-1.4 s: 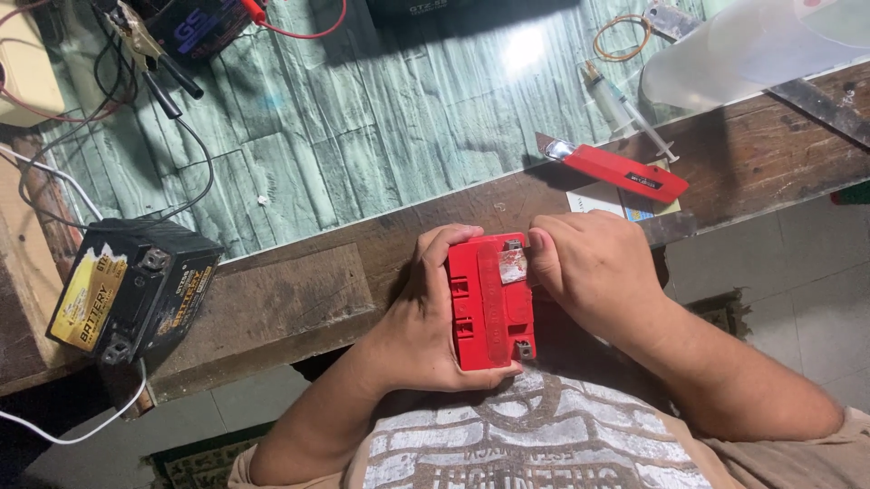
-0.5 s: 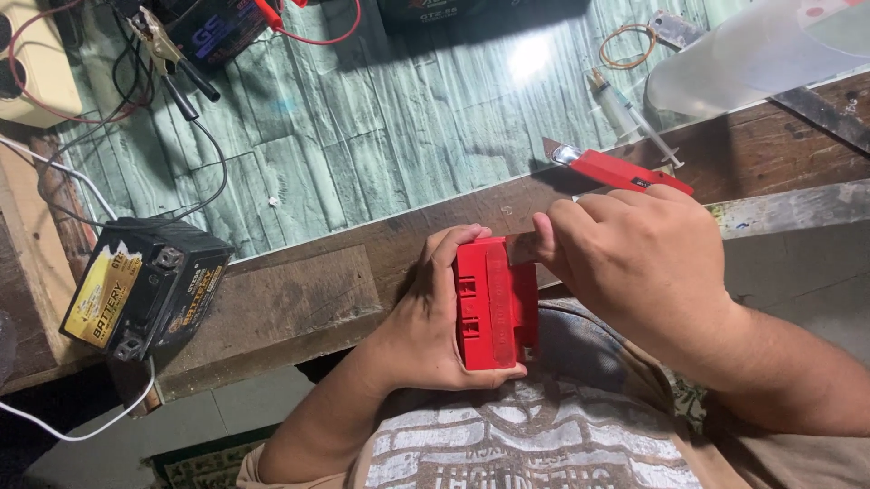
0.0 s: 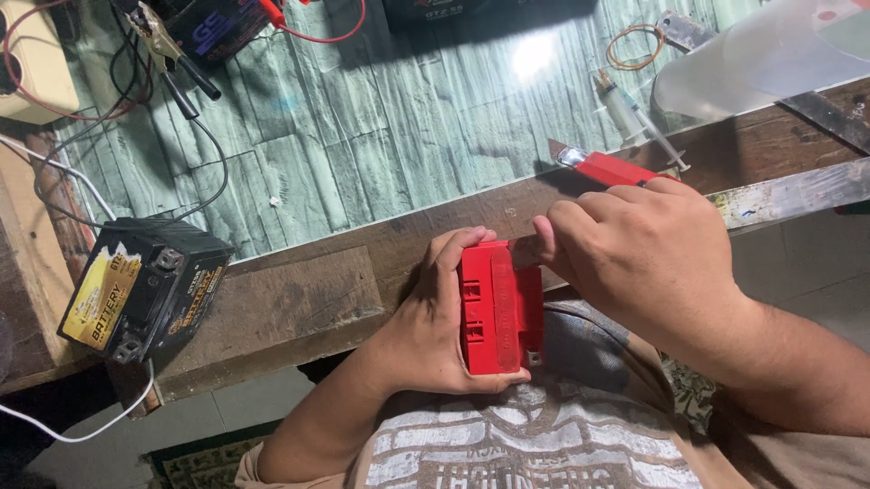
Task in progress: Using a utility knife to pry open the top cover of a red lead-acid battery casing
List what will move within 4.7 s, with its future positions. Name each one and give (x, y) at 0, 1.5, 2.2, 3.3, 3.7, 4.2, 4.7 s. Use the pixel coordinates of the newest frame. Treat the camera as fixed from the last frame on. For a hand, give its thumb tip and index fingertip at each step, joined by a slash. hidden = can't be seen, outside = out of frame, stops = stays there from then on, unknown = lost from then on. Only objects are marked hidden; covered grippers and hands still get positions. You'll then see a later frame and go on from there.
red lead-acid battery: (500, 307) (504, 310) (500, 320) (467, 274) stops
long flat metal blade: (701, 213) (623, 221) (659, 240) (712, 196) (645, 241) (658, 239) (721, 243)
left hand: (525, 386)/(479, 233) (526, 390)/(483, 226) (517, 400)/(478, 222) (458, 324)/(435, 248) (451, 328)/(436, 245) stops
right hand: (539, 217)/(590, 254) (533, 218)/(558, 241) (544, 220)/(567, 244) (540, 208)/(594, 239) (545, 226)/(571, 252) (547, 227)/(573, 249) (550, 224)/(600, 262)

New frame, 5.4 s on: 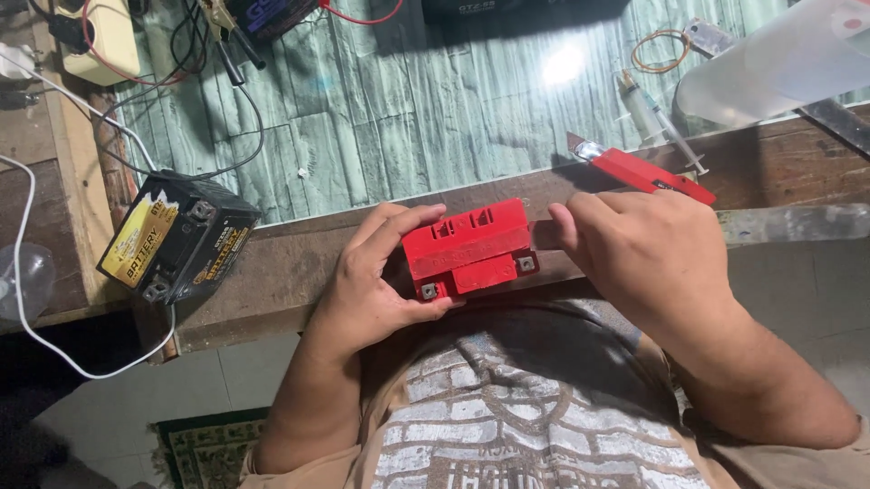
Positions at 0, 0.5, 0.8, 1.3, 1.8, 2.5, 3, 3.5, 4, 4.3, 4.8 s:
red lead-acid battery: (470, 251) (458, 261) (456, 260) (456, 261) (456, 262) (473, 235) (484, 250) (499, 257) (501, 238) stops
long flat metal blade: (714, 228) (660, 252) (696, 209) (628, 234) (620, 236) (661, 263) (630, 293) (702, 275) (702, 212) (683, 201) (707, 225)
left hand: (454, 302)/(440, 211) (431, 301)/(418, 199) (431, 298)/(428, 209) (431, 296)/(430, 205) (433, 301)/(431, 209) (492, 290)/(409, 237) (469, 315)/(447, 224) (524, 321)/(463, 177) (529, 305)/(459, 166) stops
right hand: (561, 207)/(600, 244) (546, 238)/(591, 270) (532, 232)/(583, 254) (531, 237)/(568, 256) (531, 236)/(559, 256) (565, 245)/(601, 268) (543, 287)/(560, 284) (547, 249)/(594, 269) (532, 215)/(584, 229) (534, 234)/(579, 231) (543, 226)/(594, 247)

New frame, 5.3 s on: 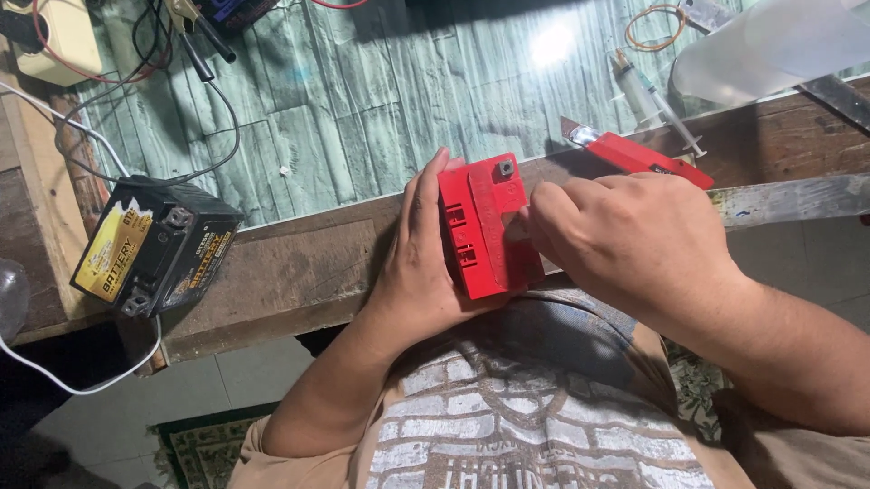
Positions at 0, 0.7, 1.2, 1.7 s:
long flat metal blade: (700, 209) (686, 213) (645, 227) (619, 225)
right hand: (524, 216)/(582, 232) (542, 226)/(580, 236) (531, 228)/(571, 237) (531, 225)/(564, 230)

